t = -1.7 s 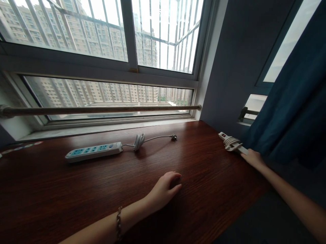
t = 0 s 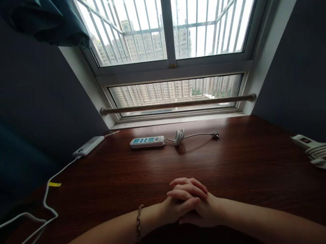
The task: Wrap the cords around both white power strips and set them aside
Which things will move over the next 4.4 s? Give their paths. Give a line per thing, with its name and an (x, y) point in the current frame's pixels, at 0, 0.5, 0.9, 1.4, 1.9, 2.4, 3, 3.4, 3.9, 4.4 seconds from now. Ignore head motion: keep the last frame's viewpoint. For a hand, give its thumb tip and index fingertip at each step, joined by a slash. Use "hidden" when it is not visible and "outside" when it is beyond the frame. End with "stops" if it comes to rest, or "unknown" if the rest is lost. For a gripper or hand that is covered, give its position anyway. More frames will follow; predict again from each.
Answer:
left hand: (199, 205)/(210, 202) (198, 202)/(210, 202) (199, 202)/(209, 203) (199, 202)/(208, 202) (198, 201)/(210, 203) (198, 201)/(210, 203) (188, 179)/(181, 159) (189, 177)/(183, 159) (182, 141)/(176, 138) (175, 140)/(171, 142)
right hand: (180, 228)/(170, 196) (180, 228)/(170, 197) (179, 228)/(170, 196) (180, 227)/(170, 196) (179, 229)/(170, 197) (180, 229)/(170, 196) (205, 142)/(205, 134) (213, 142)/(214, 133) (206, 135)/(208, 137) (203, 132)/(199, 130)

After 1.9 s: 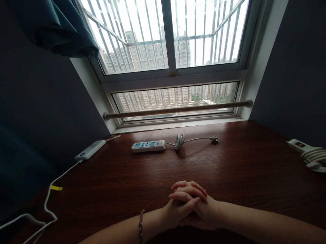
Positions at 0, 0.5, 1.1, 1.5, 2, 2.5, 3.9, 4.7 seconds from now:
white power strip with blue sockets: (149, 146) (149, 146) (149, 146) (149, 146) (149, 146) (148, 146) (155, 148) (155, 148)
left hand: (199, 202)/(209, 204) (199, 202)/(209, 204) (189, 180)/(182, 161) (189, 179)/(184, 162) (182, 145)/(177, 141) (175, 143)/(172, 146) (181, 149)/(184, 149) (182, 154)/(181, 149)
right hand: (180, 229)/(172, 197) (181, 229)/(172, 197) (205, 146)/(204, 137) (213, 146)/(214, 137) (206, 139)/(208, 141) (202, 136)/(198, 134) (186, 151)/(184, 149) (184, 153)/(188, 149)

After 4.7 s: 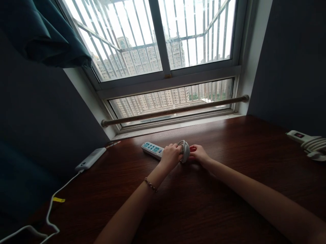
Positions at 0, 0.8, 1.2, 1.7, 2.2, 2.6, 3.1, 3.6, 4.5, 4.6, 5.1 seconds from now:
white power strip with blue sockets: (155, 151) (157, 152) (153, 153) (154, 152) (151, 150) (148, 157) (153, 152) (155, 153) (153, 154) (153, 153) (153, 156)
left hand: (182, 155)/(182, 150) (164, 141)/(160, 131) (174, 153)/(170, 144) (189, 157)/(186, 151) (177, 137)/(171, 134) (168, 170)/(171, 162) (171, 148)/(169, 150) (175, 151)/(175, 151) (177, 156)/(177, 158) stops
right hand: (185, 154)/(188, 149) (195, 145)/(195, 141) (181, 155)/(188, 147) (184, 143)/(182, 145) (184, 139)/(183, 138) (240, 95)/(244, 100) unknown

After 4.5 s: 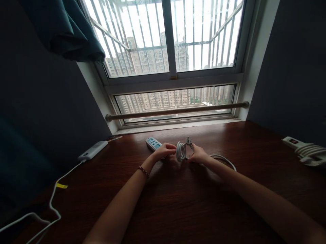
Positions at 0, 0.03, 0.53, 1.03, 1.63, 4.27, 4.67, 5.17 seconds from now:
white power strip with blue sockets: (157, 146) (157, 146) (157, 148) (156, 147) (159, 146) (136, 97) (132, 115) (170, 110)
left hand: (178, 152)/(177, 154) (178, 152)/(177, 154) (178, 154)/(178, 156) (171, 141)/(173, 141) (164, 134)/(165, 134) (115, 29)/(110, 35) (128, 26)/(120, 31) (157, 42)/(157, 48)

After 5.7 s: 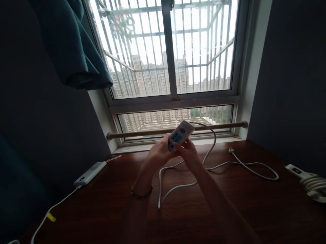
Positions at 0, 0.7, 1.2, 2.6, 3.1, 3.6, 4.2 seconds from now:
white power strip with blue sockets: (178, 138) (157, 137) (168, 138) (172, 140) (191, 158) (188, 146) (158, 141)
left hand: (181, 154)/(176, 141) (163, 138)/(160, 137) (167, 151)/(164, 140) (167, 150)/(168, 138) (176, 156)/(189, 148) (184, 160)/(182, 140) (164, 147)/(158, 141)
right hand: (175, 143)/(177, 138) (172, 151)/(173, 149) (178, 150)/(180, 152) (189, 146)/(190, 148) (194, 148)/(192, 146) (187, 140)/(183, 144) (185, 152)/(187, 154)

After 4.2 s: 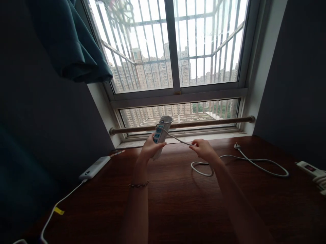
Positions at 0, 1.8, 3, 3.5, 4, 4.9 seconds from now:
white power strip with blue sockets: (161, 136) (192, 134) (188, 158) (192, 161) (190, 137) (185, 134)
left hand: (167, 142)/(161, 136) (190, 151)/(185, 135) (175, 168)/(183, 152) (180, 170)/(185, 150) (185, 152)/(179, 134) (179, 144)/(176, 133)
right hand: (190, 148)/(191, 149) (194, 134)/(197, 143) (196, 141)/(197, 142) (190, 146)/(195, 154) (192, 141)/(192, 146) (196, 148)/(194, 140)

